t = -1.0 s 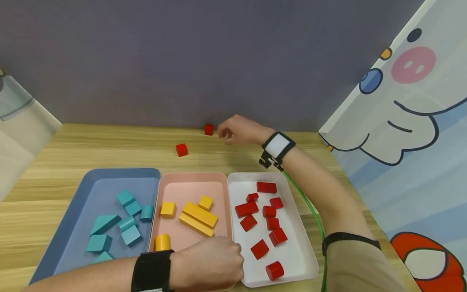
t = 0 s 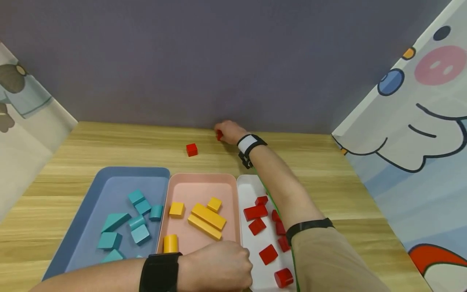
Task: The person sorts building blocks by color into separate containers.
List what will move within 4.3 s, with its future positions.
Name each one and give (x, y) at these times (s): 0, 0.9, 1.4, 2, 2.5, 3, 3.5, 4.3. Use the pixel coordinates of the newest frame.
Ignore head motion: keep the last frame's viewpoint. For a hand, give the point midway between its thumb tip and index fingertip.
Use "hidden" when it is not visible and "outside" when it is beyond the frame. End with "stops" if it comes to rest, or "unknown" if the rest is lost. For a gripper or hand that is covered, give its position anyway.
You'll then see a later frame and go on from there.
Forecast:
red cube: (219, 135) (244, 173) (253, 191) (248, 194) stops
left hand: outside (247, 289) stops
right hand: (220, 137) (243, 179) (252, 198) (246, 196) (219, 150) (191, 150) (197, 152) unknown

